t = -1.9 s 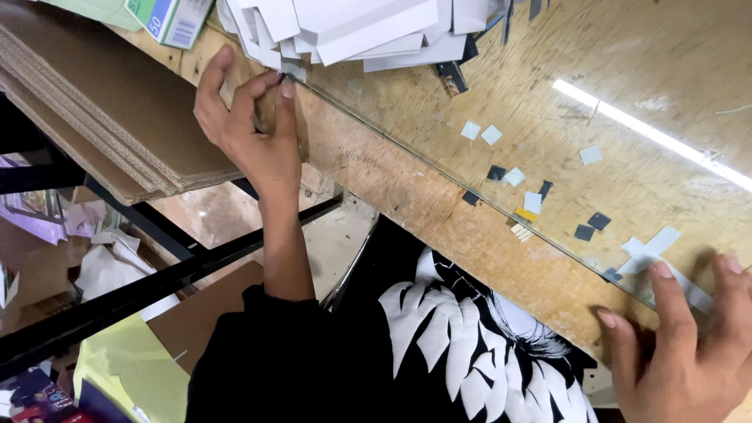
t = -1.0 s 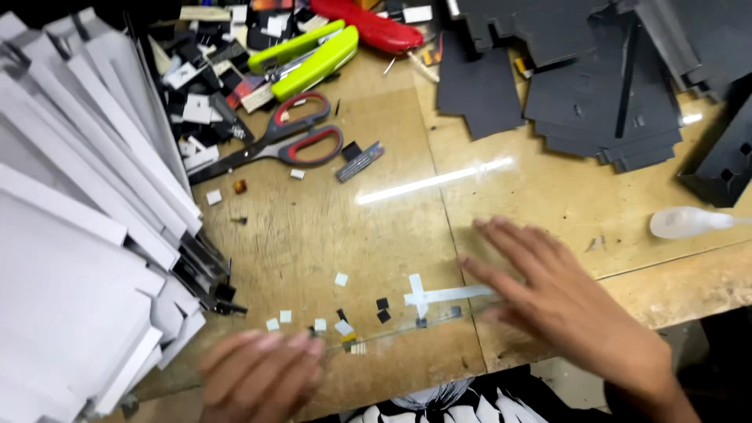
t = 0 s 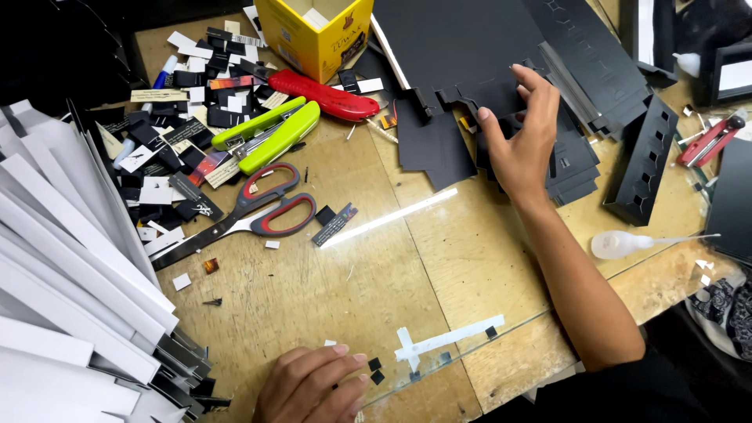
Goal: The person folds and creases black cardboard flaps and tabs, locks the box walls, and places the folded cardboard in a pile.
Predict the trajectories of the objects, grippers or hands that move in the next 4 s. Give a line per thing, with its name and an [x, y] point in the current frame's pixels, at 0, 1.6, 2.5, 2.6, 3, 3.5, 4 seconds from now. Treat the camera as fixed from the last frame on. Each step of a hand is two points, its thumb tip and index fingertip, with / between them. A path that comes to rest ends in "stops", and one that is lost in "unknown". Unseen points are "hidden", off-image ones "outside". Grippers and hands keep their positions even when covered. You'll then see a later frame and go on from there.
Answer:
die-cut cardboard box blank, black outside and white inside: [464, 47] [420, 294] [415, 294] [416, 294] [436, 301] [435, 313] [429, 292]
left hand: [354, 399]/[366, 381] [396, 359]/[414, 325] unknown
right hand: [486, 107]/[513, 68] outside/[494, 340] [433, 289]/[435, 260] [469, 280]/[473, 259] [458, 320]/[463, 304] [460, 357]/[453, 357] [433, 325]/[444, 300]

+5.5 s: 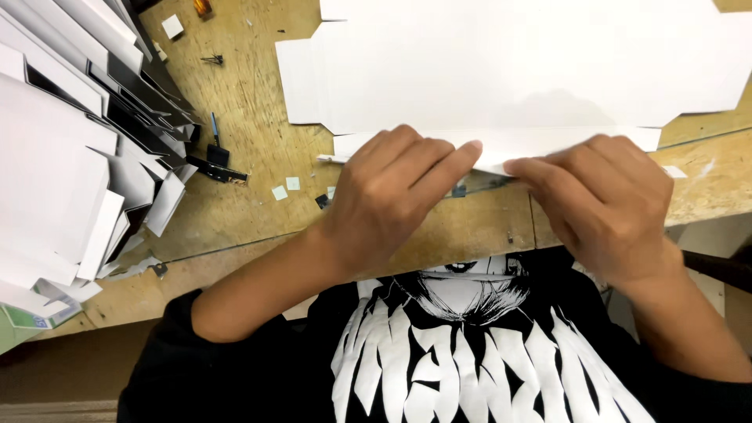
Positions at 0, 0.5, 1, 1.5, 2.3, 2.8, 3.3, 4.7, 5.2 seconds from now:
die-cut cardboard box blank, black outside and white inside: [517, 65] [511, 57] [525, 68] [514, 77] [504, 69] [504, 63] [500, 70] [506, 61] [517, 172]
left hand: [447, 154]/[474, 148] [458, 122]/[472, 92] [472, 150]/[483, 125] [406, 130]/[452, 103] [473, 135]/[460, 146] [447, 103]/[465, 126] [452, 151]/[459, 144] [379, 203]/[353, 161] [334, 210]/[276, 120]
right hand: [515, 173]/[517, 165] [512, 102]/[504, 117] [485, 159]/[485, 145] [615, 117]/[575, 79] [518, 149]/[522, 136] [513, 113]/[536, 115] [516, 150]/[504, 152] [522, 178]/[594, 110] [626, 274]/[615, 288]

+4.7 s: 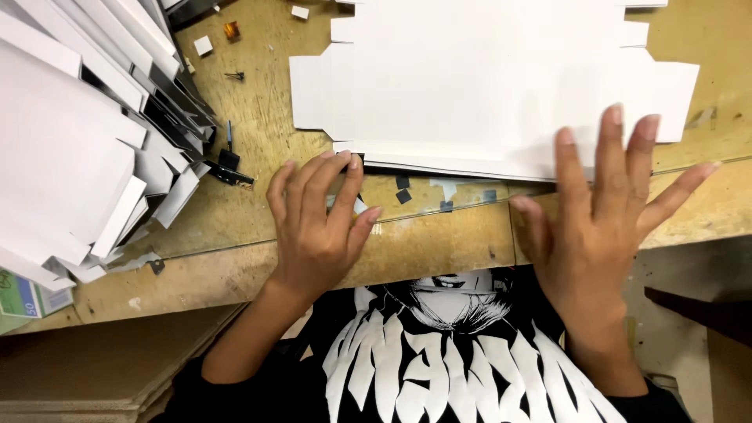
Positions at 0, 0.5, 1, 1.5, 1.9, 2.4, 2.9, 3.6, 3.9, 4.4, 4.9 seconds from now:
die-cut cardboard box blank, black outside and white inside: [493, 88] [499, 175] [385, 55] [476, 115] [487, 111] [481, 77] [491, 82] [495, 100] [485, 92] [500, 103] [477, 93]
left hand: [378, 206]/[357, 168] [341, 198]/[297, 119] [353, 174]/[343, 167] [440, 196]/[467, 169] [434, 175]/[438, 175] [473, 99]/[485, 15] [448, 140]/[452, 95] [452, 167]/[452, 155] [456, 128]/[454, 96] [434, 138]/[437, 73] [429, 179]/[432, 160]
right hand: [506, 191]/[567, 133] [587, 263]/[580, 278] unknown

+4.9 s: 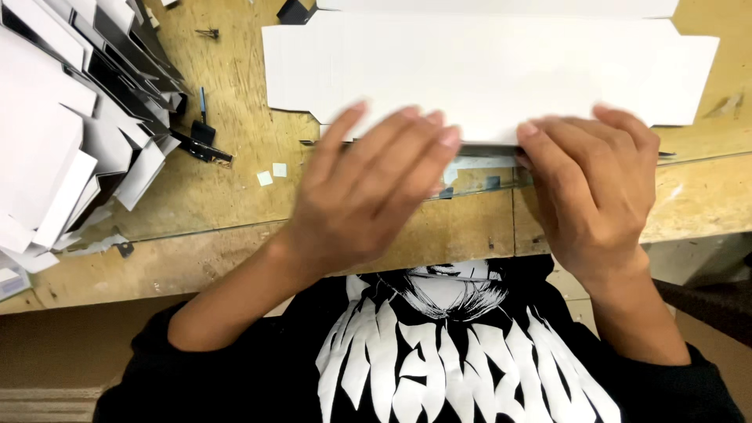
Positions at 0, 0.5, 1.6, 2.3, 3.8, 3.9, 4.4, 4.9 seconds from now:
die-cut cardboard box blank, black outside and white inside: [488, 65] [497, 76] [485, 55] [503, 71] [514, 57] [522, 62] [494, 70] [475, 65]
left hand: [428, 163]/[433, 142] [443, 153]/[461, 142] [452, 130]/[461, 135] [411, 89]/[469, 54] [457, 189]/[461, 140] [456, 194]/[450, 149] [417, 123]/[417, 129] [398, 178]/[408, 128]
right hand: [519, 147]/[525, 131] [499, 169]/[514, 170] [512, 128]/[514, 138] [586, 100]/[539, 59] [454, 193]/[459, 68] [406, 207]/[420, 67] [498, 209]/[556, 113] [434, 212]/[480, 104]

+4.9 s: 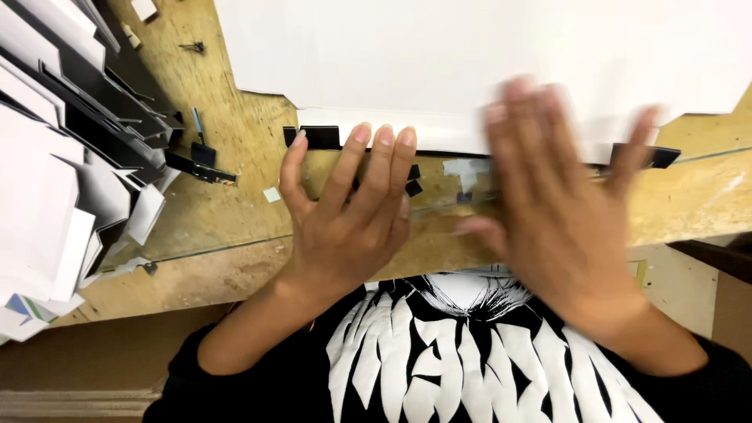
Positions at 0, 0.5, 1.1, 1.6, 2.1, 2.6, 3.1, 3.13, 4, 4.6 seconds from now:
die-cut cardboard box blank, black outside and white inside: [482, 53] [473, 52] [511, 142] [531, 78] [522, 73] [517, 45] outside outside [565, 7] outside
left hand: [401, 189]/[407, 135] [354, 190]/[335, 137] [480, 352]/[523, 266] [468, 250]/[501, 158] [477, 210]/[479, 197] [498, 175]/[523, 166] [500, 86]/[514, 45] [508, 75]/[517, 29] [498, 160]/[494, 173] [511, 87]/[561, 65]
right hand: [442, 222]/[490, 97] [527, 227]/[591, 109] [612, 208]/[591, 193] [499, 290]/[504, 207] [514, 286]/[513, 205] [576, 163]/[580, 151] [533, 123]/[559, 20] [536, 118]/[553, 21] [551, 180]/[543, 178] [584, 115]/[573, 55]

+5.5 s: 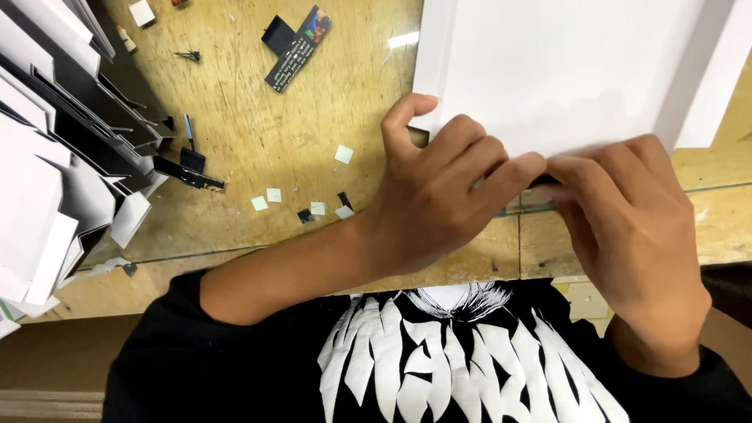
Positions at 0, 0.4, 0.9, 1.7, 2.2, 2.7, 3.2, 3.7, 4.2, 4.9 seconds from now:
die-cut cardboard box blank, black outside and white inside: [570, 53] [569, 56] [570, 7] outside [569, 81] [525, 34] [531, 5] [521, 51] [515, 23] [530, 46]
left hand: [516, 147]/[526, 159] [519, 149]/[504, 167] [520, 197]/[497, 206] [169, 95]/[193, 47] [501, 245]/[501, 245] [458, 213]/[467, 214] [481, 155]/[477, 57] [456, 176]/[453, 194] [434, 102]/[466, 110] [462, 156]/[470, 166]
right hand: [550, 174]/[550, 164] [550, 150]/[550, 156] [508, 201]/[525, 156] outside [551, 268]/[552, 314] [507, 224]/[514, 211] [492, 172]/[557, 61] [495, 210]/[495, 195] [538, 143]/[506, 104] [513, 176]/[488, 163]

